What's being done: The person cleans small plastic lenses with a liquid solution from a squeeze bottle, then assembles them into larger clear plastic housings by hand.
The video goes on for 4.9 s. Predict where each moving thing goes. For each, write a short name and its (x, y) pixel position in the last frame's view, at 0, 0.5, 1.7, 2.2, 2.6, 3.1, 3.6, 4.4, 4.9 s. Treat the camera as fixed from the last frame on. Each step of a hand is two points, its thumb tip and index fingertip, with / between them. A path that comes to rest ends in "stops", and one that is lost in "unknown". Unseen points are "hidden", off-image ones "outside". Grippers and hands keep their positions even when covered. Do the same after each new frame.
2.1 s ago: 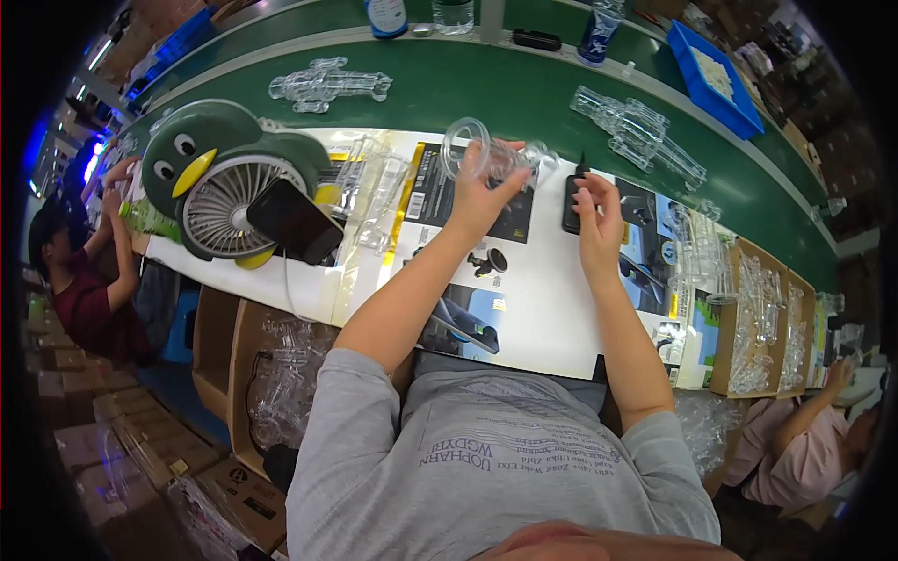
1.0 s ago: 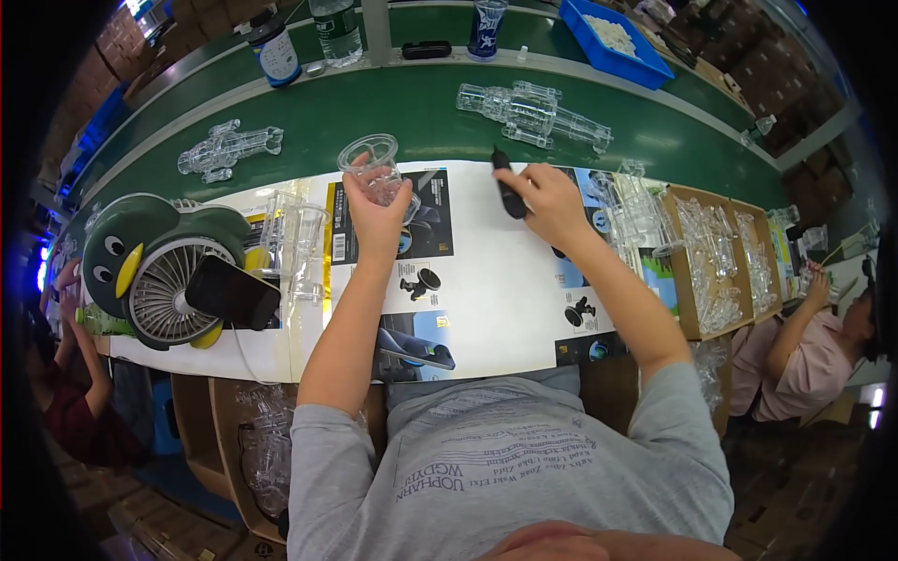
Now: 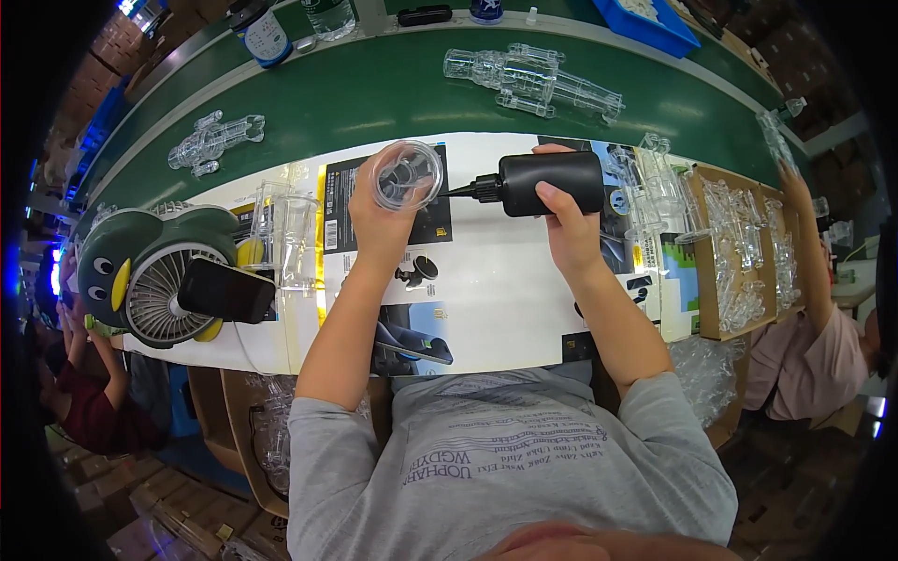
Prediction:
clear plastic housing with round rim: (407, 177) (408, 180) (408, 182) (418, 169) (416, 166) (416, 164) (415, 168) (414, 199) (413, 225)
black squeeze bottle: (540, 184) (534, 187) (540, 186) (547, 178) (544, 176) (545, 176) (545, 171) (553, 171) (552, 174)
left hand: (429, 180)/(402, 149) (428, 181)/(405, 151) (427, 182)/(406, 152) (430, 184)/(403, 148) (421, 180)/(394, 147) (410, 175)/(401, 139) (396, 171)/(398, 141) (406, 188)/(416, 164) (409, 203)/(426, 190)
right hand: (542, 190)/(542, 150) (536, 193)/(535, 153) (536, 197)/(544, 153) (543, 184)/(552, 147) (541, 185)/(548, 145) (540, 184)/(549, 145) (546, 177)/(547, 141) (558, 176)/(552, 138) (557, 181)/(548, 142)

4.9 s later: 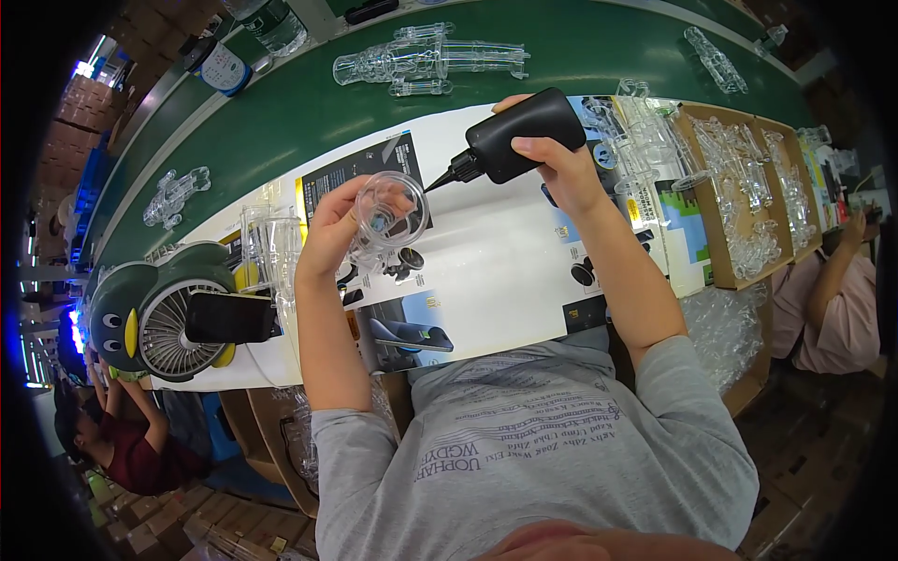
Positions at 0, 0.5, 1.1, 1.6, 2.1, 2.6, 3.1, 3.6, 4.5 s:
clear plastic housing with round rim: (386, 220) (391, 235) (396, 242) (401, 250) (404, 252) (407, 253) (406, 220) (393, 190) (391, 188)
black squeeze bottle: (516, 140) (515, 142) (513, 145) (510, 150) (505, 157) (502, 161) (514, 136) (536, 118) (541, 137)
left hand: (376, 201)/(394, 183) (387, 211)/(409, 202) (396, 217)/(418, 212) (405, 225)/(425, 225) (404, 235)/(423, 229) (406, 237)/(425, 229) (392, 216)/(409, 190) (390, 218)/(373, 160) (387, 214)/(371, 162)

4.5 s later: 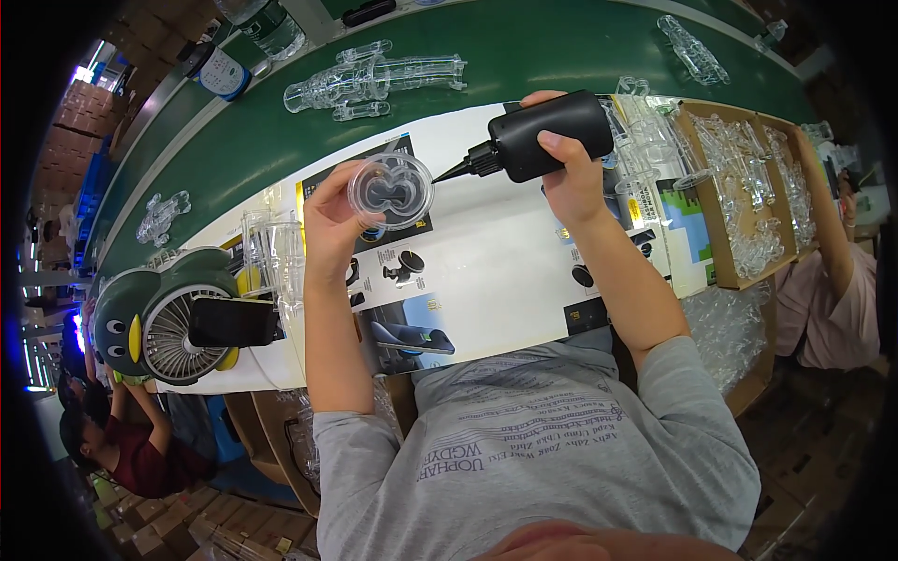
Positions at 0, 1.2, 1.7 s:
clear plastic housing with round rim: (390, 192) (351, 170) (361, 167)
black squeeze bottle: (539, 139) (522, 119) (464, 151)
left hand: (387, 219)/(370, 166) (340, 187)/(332, 150) (331, 176)/(333, 143)
right hand: (547, 139)/(533, 99) (521, 123)/(518, 91) (505, 150)/(474, 129)

